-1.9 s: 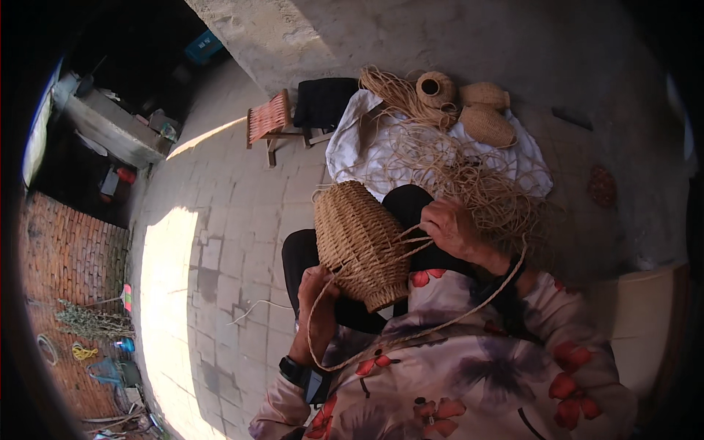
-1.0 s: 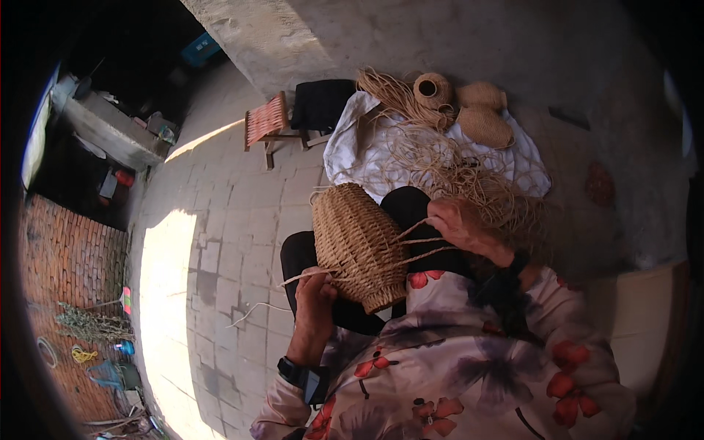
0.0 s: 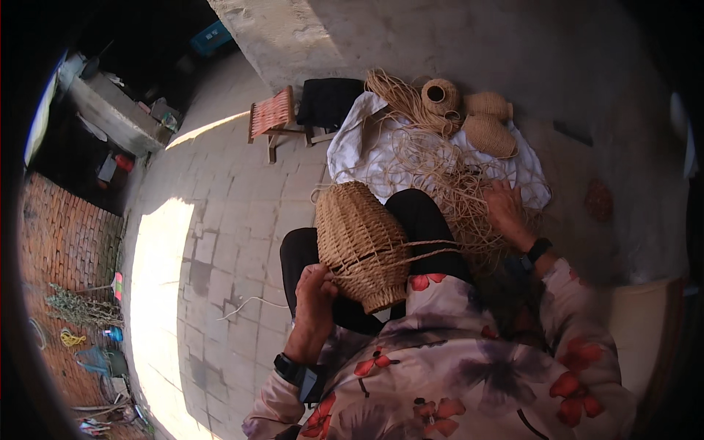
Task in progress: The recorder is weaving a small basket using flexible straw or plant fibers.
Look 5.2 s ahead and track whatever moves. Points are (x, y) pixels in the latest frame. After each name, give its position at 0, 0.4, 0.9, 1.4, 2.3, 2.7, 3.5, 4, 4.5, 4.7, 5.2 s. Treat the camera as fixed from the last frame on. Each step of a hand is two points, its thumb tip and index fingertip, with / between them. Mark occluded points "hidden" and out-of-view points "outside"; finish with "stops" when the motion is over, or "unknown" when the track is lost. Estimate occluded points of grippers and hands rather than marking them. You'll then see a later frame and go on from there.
woven straw basket: (362, 245) (359, 245) (359, 245) (363, 237) (375, 243) (370, 244) (368, 238) (349, 233) (357, 233) stops
twisted straw weaving cord: (431, 242) (407, 245) (404, 242) (409, 229) (416, 226) (420, 227) (421, 228) (413, 202) (397, 223) (409, 214) (418, 232)
left hand: (319, 266)/(323, 266) (318, 268)/(321, 269) (335, 274)/(332, 267) (362, 269)/(367, 246) (380, 268)/(368, 247) (381, 270)/(370, 255) (346, 274)/(345, 267) (332, 274)/(333, 267) (341, 275)/(341, 268) (339, 275)/(339, 270) (350, 286)/(348, 278)
right hand: (491, 200)/(491, 195) (415, 248)/(417, 242) (419, 244)/(420, 237) (418, 225)/(409, 229) (445, 203)/(431, 210) (454, 360)/(469, 344) (437, 238)/(430, 247) (458, 179)/(445, 180) (413, 210)/(401, 217) (434, 197)/(420, 199) (407, 247)/(404, 245)

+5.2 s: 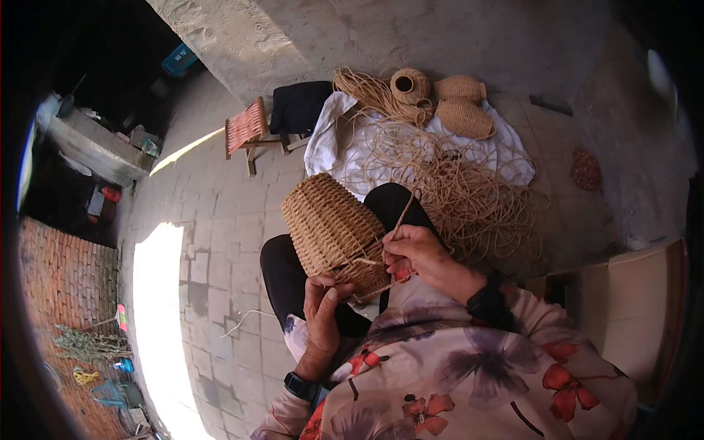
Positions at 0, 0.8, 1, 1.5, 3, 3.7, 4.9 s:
twisted straw weaving cord: (397, 228) (391, 228) (388, 225) (400, 225) (388, 237) (387, 246) (389, 238)
left hand: (333, 290)/(331, 282) (338, 293)/(339, 285) (327, 285)/(331, 281) (312, 279)/(319, 276) (297, 280)/(312, 281) (298, 280)/(313, 281) (310, 279)/(300, 275)
right hand: (387, 244)/(384, 243) (372, 241)/(375, 245) (370, 237)/(373, 239) (413, 219)/(411, 209) (384, 237)/(386, 237) (387, 245)/(386, 245) (405, 232)/(399, 227)

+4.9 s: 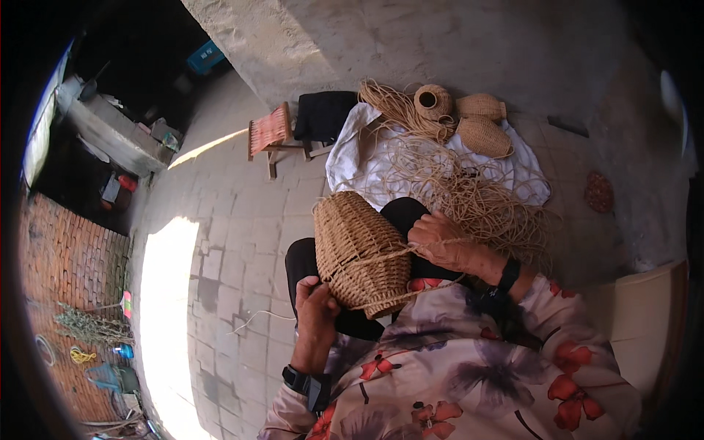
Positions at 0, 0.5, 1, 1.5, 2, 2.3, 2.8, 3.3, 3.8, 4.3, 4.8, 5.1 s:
twisted straw weaving cord: (405, 251) (417, 245) (417, 249) (410, 249) (422, 236) (408, 241) (426, 242) (415, 236) (419, 238) (407, 229) (404, 219) (405, 220)
left hand: (325, 285)/(315, 281) (323, 285)/(315, 281) (322, 286)/(313, 282) (322, 286)/(313, 282) (320, 287)/(312, 283) (322, 287)/(314, 283) (321, 287)/(313, 284) (322, 287)/(313, 282) (343, 270)/(341, 265) (364, 262)/(364, 256) (367, 270)/(376, 240) (373, 263)/(366, 231)
right hand: (421, 246)/(416, 241) (430, 237)/(432, 233) (432, 235)/(432, 232) (415, 244)/(412, 238) (455, 217)/(448, 210) (419, 237)/(418, 236) (516, 197)/(516, 191) (439, 234)/(442, 232) (440, 231)/(440, 226) (406, 242)/(414, 241) (399, 232)/(411, 234) (398, 231)/(405, 240)

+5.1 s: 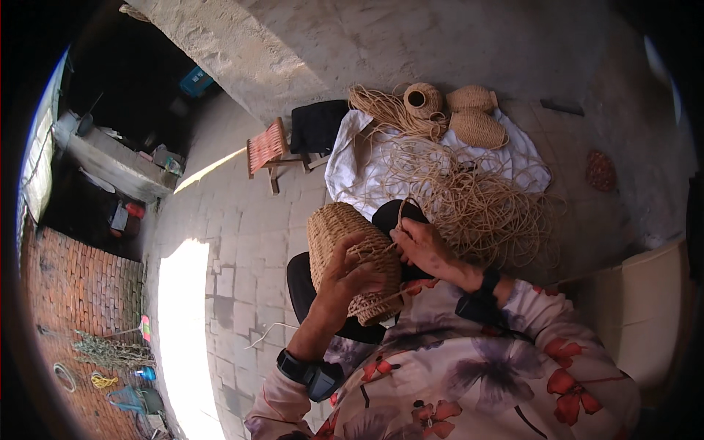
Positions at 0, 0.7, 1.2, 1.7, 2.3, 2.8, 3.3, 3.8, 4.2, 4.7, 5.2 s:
woven straw basket: (353, 258) (343, 246) (345, 242) (346, 244) (348, 243) (345, 244) (345, 250) stops
twisted straw weaving cord: (399, 222) (389, 231) (387, 226) (400, 225) (399, 247) (408, 249) (384, 244) (406, 233) (396, 237) (395, 246) (395, 246)
left hand: (367, 268)/(360, 238) (343, 287)/(342, 268) (356, 288)/(360, 259) (363, 288)/(350, 254) (382, 303)/(372, 278) (395, 306)/(390, 291) (349, 290)/(349, 279) (343, 289)/(346, 283) (338, 288)/(344, 284) (340, 290)/(346, 287) (340, 287)/(350, 291)
right hand: (393, 234)/(402, 242) (386, 234)/(390, 244) (386, 233)/(386, 239) (430, 196)/(422, 197) (393, 261)/(393, 259) (395, 260)/(394, 257) (379, 255)/(383, 257) (432, 233)/(422, 219) (409, 237)/(413, 239) (399, 250)/(401, 247) (393, 244)/(398, 248)

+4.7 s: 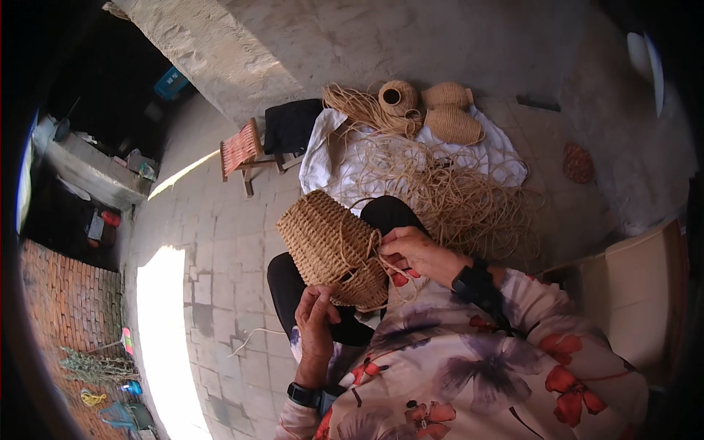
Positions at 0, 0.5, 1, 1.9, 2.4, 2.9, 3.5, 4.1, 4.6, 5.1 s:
twisted straw weaving cord: (376, 244) (376, 245) (393, 232) (395, 222) (415, 230) (372, 248) (385, 240) (382, 237) (371, 235) (377, 232)
left hand: (324, 293)/(330, 289) (324, 290)/(334, 293) (313, 293)/(301, 291) (312, 294)/(301, 293) (309, 296)/(300, 293) (333, 275)/(333, 269) (352, 279)/(350, 255) (317, 286)/(309, 279) (302, 289)/(296, 288) (301, 292)/(301, 291)
right hand: (381, 249)/(382, 245) (373, 242)/(378, 246) (410, 222)/(415, 221) (445, 199)/(436, 189) (514, 183)/(516, 181) (390, 246)/(389, 241) (393, 248)/(393, 258) (377, 241)/(379, 247) (381, 228)/(377, 230) (399, 209)/(393, 213)

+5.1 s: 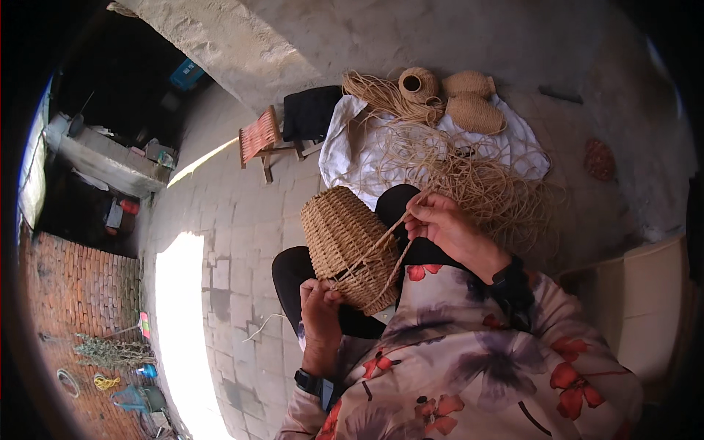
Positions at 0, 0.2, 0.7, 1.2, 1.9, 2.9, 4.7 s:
twisted straw weaving cord: (394, 227) (390, 236) (379, 239) (373, 234) (373, 232) (377, 243) (364, 259)
left hand: (316, 284)/(317, 283) (319, 283)/(315, 279) (343, 275)/(342, 277) (350, 273)/(349, 271) (349, 269)/(345, 270) (353, 280)/(341, 256) (345, 265)/(341, 260)
right hand: (417, 204)/(411, 208) (409, 214)/(404, 218) (372, 255)/(370, 252) (364, 257)/(363, 250) (377, 257)/(374, 255) (374, 269)/(372, 264) (373, 252)/(375, 247)

